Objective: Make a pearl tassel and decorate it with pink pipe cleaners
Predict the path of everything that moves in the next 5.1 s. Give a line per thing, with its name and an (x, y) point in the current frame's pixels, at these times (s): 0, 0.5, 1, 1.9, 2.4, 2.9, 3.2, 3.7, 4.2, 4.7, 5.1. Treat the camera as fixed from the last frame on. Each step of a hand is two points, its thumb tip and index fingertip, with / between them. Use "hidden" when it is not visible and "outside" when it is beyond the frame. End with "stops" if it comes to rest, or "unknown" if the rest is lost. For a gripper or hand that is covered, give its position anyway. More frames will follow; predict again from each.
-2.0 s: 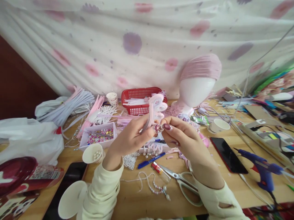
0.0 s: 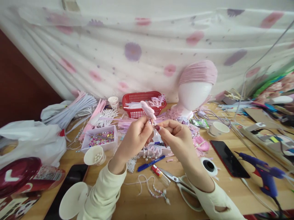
pink pipe-cleaner wing ornament with pearl string: (148, 112) (152, 107) (147, 114) (142, 120) (149, 130) (158, 127) (155, 126) (158, 121) (159, 121) (155, 120) (158, 119)
left hand: (152, 122)/(152, 129) (155, 120)/(152, 122) (131, 106)/(138, 111) (122, 97)/(116, 119) (120, 107)/(113, 118) (113, 107)/(106, 116) (113, 104)/(111, 121) (151, 126)/(148, 141) (153, 119)/(143, 135) (164, 135)/(159, 137) (178, 145)/(166, 140)
right hand: (157, 129)/(155, 130) (160, 123)/(158, 126) (164, 120)/(163, 126) (145, 135)/(144, 132) (146, 139)/(142, 138) (148, 138)/(148, 137) (148, 138)/(149, 138) (153, 133)/(153, 131) (156, 134)/(154, 132) (171, 122)/(157, 119) (173, 118)/(167, 120)

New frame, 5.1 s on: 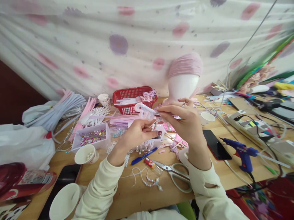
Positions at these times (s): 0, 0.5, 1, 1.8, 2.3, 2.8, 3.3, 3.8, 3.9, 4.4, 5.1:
pink pipe-cleaner wing ornament with pearl string: (146, 112) (148, 111) (146, 112) (149, 105) (151, 114) (145, 123) (137, 119) (147, 123) (147, 125) (144, 118) (138, 114)
left hand: (165, 135)/(155, 132) (153, 131)/(147, 129) (165, 130)/(158, 138) (146, 122)/(146, 129) (146, 117)/(149, 124) (145, 115)/(152, 120) (137, 115)/(143, 120) (123, 103)/(129, 110) (125, 104)/(131, 110) (135, 109)/(141, 113) (130, 109)/(137, 112)
right hand: (160, 110)/(154, 113) (161, 110)/(155, 111) (161, 112)/(155, 114) (161, 110)/(159, 109) (146, 133)/(145, 130) (143, 130)/(136, 134) (141, 129)/(133, 127) (147, 121)/(142, 124) (144, 122)/(140, 123) (144, 116)/(143, 118) (139, 116)/(147, 115)

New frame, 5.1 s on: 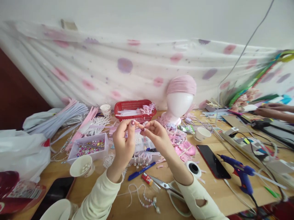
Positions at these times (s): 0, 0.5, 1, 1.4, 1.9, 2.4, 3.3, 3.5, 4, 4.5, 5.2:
pink pipe-cleaner wing ornament with pearl string: (139, 126) (139, 129) (139, 128) (152, 113) (134, 124) (154, 143) (146, 140) (147, 140) (152, 159) (152, 156) (156, 160)
left hand: (133, 122)/(138, 125) (133, 122)/(137, 125) (132, 123)/(137, 127) (142, 131)/(147, 136) (137, 129)/(142, 136) (130, 129)/(133, 132) (147, 141)/(151, 139) (148, 142)/(150, 139) (145, 145)/(146, 150) (143, 145)/(145, 148) (141, 147)/(141, 150)
right hand: (140, 129)/(147, 128) (138, 128)/(142, 129) (140, 129)/(141, 132) (148, 121)/(153, 130) (144, 132)/(142, 139) (148, 147)/(152, 153) (152, 141)/(155, 144) (152, 141)/(156, 144) (152, 145)/(152, 149) (154, 144)/(149, 146) (147, 139)/(146, 142)

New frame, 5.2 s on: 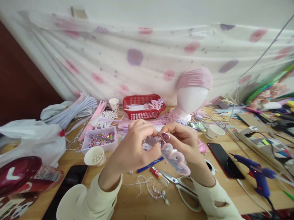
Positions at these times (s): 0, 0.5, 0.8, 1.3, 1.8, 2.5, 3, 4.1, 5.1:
pink pipe-cleaner wing ornament with pearl string: (173, 156) (171, 156) (168, 151) (162, 146) (154, 133) (162, 122) (161, 124) (159, 115) (160, 113)
left hand: (156, 142)/(156, 146) (155, 142)/(156, 145) (154, 138)/(154, 142) (152, 136)/(155, 137) (151, 127)/(156, 129) (157, 125)/(163, 127) (159, 125)/(164, 127) (157, 128)/(158, 133) (156, 127)/(153, 134)
right hand: (162, 134)/(162, 137) (161, 133)/(163, 138) (159, 133)/(161, 137) (158, 134)/(160, 139) (162, 126)/(160, 132) (163, 125)/(159, 129) (161, 129)/(159, 130) (163, 129)/(160, 128) (164, 129)/(159, 127)

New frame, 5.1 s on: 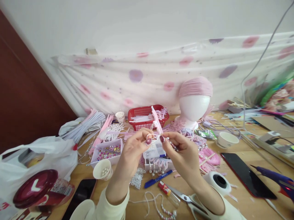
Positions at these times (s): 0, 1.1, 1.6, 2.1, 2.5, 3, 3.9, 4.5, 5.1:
pink pipe-cleaner wing ornament with pearl string: (158, 125) (143, 136) (166, 168) (181, 150) (171, 153) (168, 153) (159, 160) stops
left hand: (152, 139)/(151, 145) (123, 125)/(116, 133) (136, 124)/(130, 136) (166, 149)/(157, 157) (168, 137)/(173, 140) (173, 141)/(172, 149) (165, 148)/(158, 152) (165, 147)/(162, 149) (165, 146)/(165, 149)
right hand: (163, 140)/(160, 138) (158, 147)/(158, 153) (158, 141)/(167, 156) (178, 144)/(169, 140) (174, 141)/(177, 154) (176, 142)/(178, 153) (177, 149)/(163, 145) (174, 149)/(165, 147) (173, 145)/(166, 148)

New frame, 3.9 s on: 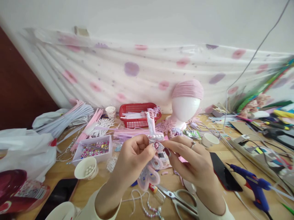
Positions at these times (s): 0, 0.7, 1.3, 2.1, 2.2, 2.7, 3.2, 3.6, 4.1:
pink pipe-cleaner wing ornament with pearl string: (152, 160) (151, 159) (153, 160) (149, 157) (148, 157) (148, 161) (149, 159) (152, 152) (154, 143)
left hand: (159, 148)/(151, 152) (158, 147)/(154, 149) (159, 145)/(158, 149) (155, 147)/(154, 148) (156, 149)/(154, 150) (158, 154)/(155, 154) (161, 151)/(156, 152) (150, 129)/(148, 138) (148, 149)/(153, 146)
right hand: (170, 149)/(158, 145) (168, 149)/(158, 147) (167, 145)/(159, 148) (162, 142)/(154, 143) (163, 144)/(154, 144) (165, 147)/(155, 148) (167, 145)/(157, 148) (162, 143)/(162, 150) (157, 149)/(157, 151)

